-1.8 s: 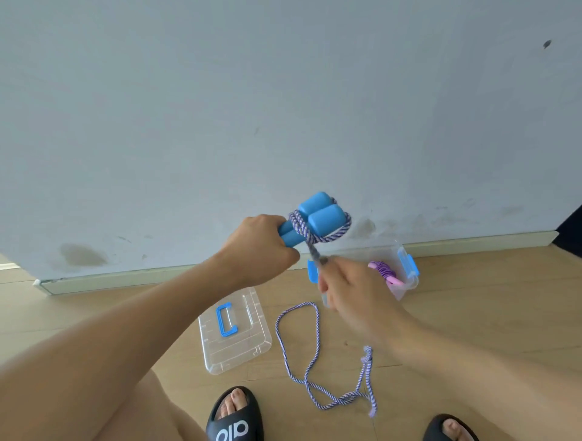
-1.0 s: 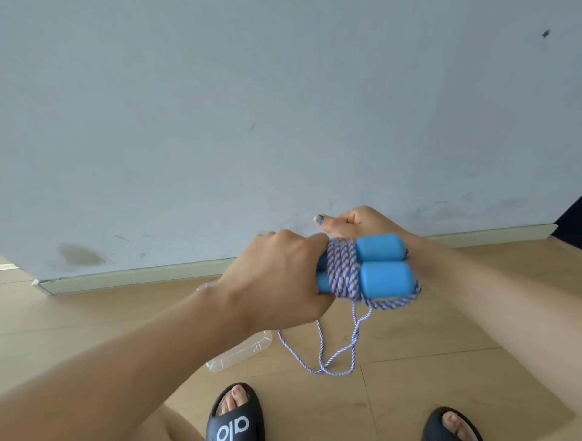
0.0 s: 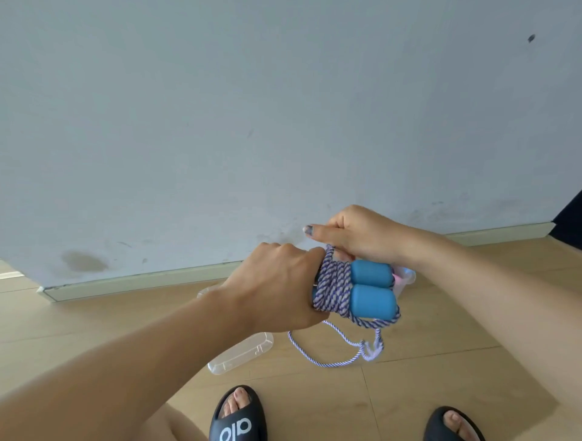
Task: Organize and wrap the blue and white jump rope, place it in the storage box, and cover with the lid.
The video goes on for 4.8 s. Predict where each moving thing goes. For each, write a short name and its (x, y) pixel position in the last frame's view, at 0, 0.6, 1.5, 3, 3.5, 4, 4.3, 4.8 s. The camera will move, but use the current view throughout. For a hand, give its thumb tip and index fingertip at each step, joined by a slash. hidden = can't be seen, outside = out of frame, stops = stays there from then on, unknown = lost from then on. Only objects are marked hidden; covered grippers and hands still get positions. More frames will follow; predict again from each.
blue and white jump rope with blue handles: (334, 286) (336, 278) (286, 212) (292, 259) (348, 285) (276, 224) (319, 279) (307, 227)
left hand: (330, 295)/(310, 274) (304, 286)/(310, 270) (272, 229)/(258, 241) (270, 264)/(260, 264) (329, 280)/(313, 277) (266, 244)/(249, 248) (297, 280)/(285, 279) (296, 245)/(272, 248)
right hand: (303, 227)/(344, 246) (320, 242)/(350, 259) (320, 248)/(340, 268) (297, 246)/(354, 254) (305, 233)/(355, 237) (317, 247)/(354, 281) (300, 228)/(353, 239) (342, 239)/(355, 258)

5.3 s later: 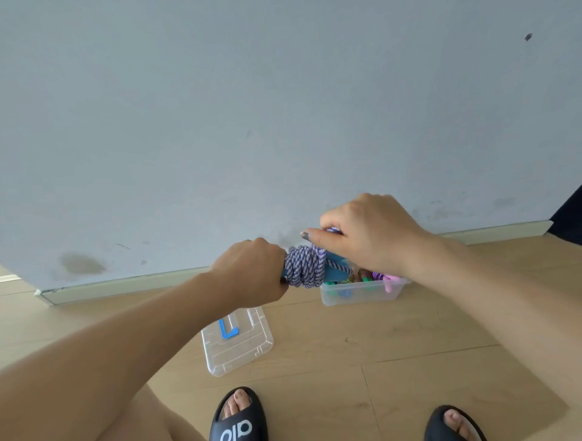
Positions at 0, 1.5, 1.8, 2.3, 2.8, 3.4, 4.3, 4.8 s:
blue and white jump rope with blue handles: (306, 266) (311, 255) (318, 258) (327, 253) (329, 249) (320, 241) (321, 228) (322, 228)
left hand: (284, 271)/(270, 272) (286, 263)/(271, 262) (319, 282)/(295, 255) (346, 258)/(334, 243) (340, 259)/(347, 240) (330, 238)/(326, 236) (331, 222)/(330, 213) (331, 226)/(331, 214)
right hand: (304, 225)/(355, 233) (310, 222)/(344, 233) (314, 215)/(352, 232) (317, 217)/(343, 218) (323, 209)/(337, 219) (339, 232)/(337, 229) (343, 215)/(344, 215) (351, 224)/(353, 221)

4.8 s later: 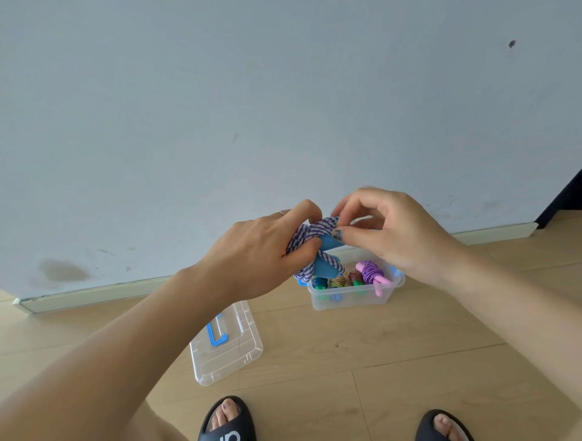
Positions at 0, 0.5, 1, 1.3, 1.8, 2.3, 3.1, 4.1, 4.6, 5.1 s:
blue and white jump rope with blue handles: (307, 236) (318, 246) (314, 249) (314, 256) (315, 255) (329, 247) (329, 248) (350, 250) (357, 247) (345, 268)
left hand: (316, 235)/(317, 221) (323, 247)/(329, 229) (321, 251)/(321, 232) (321, 260)/(318, 243) (323, 256)/(326, 243) (341, 245)/(338, 234) (333, 248)/(335, 236) (344, 226)/(336, 238) (340, 241)/(350, 251) (327, 254)/(333, 266)
right hand: (337, 232)/(339, 229) (342, 239)/(340, 233) (341, 240)/(333, 235) (344, 250)/(340, 245) (348, 250)/(339, 249) (374, 245)/(355, 239) (357, 240)/(348, 247) (367, 224)/(362, 237) (348, 241)/(358, 247) (347, 264)/(359, 264)

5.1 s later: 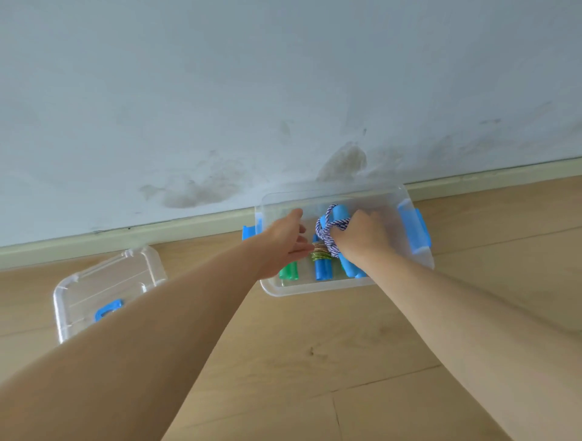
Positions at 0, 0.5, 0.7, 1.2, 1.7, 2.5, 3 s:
clear plastic lid with blue handle: (109, 298) (109, 298) (102, 340) (43, 336) (294, 246) (341, 236) (339, 236)
left hand: (303, 213)/(311, 233) (95, 325)/(57, 330) (107, 333)/(63, 358) (18, 300)/(30, 303) (220, 186)/(191, 154) (262, 247)/(254, 244) (267, 250)/(242, 249)
right hand: (335, 229)/(355, 225) (142, 297)/(157, 273) (142, 328)/(174, 296) (139, 243)/(177, 257) (425, 177)/(417, 196) (401, 251)/(421, 246) (421, 246)/(425, 233)

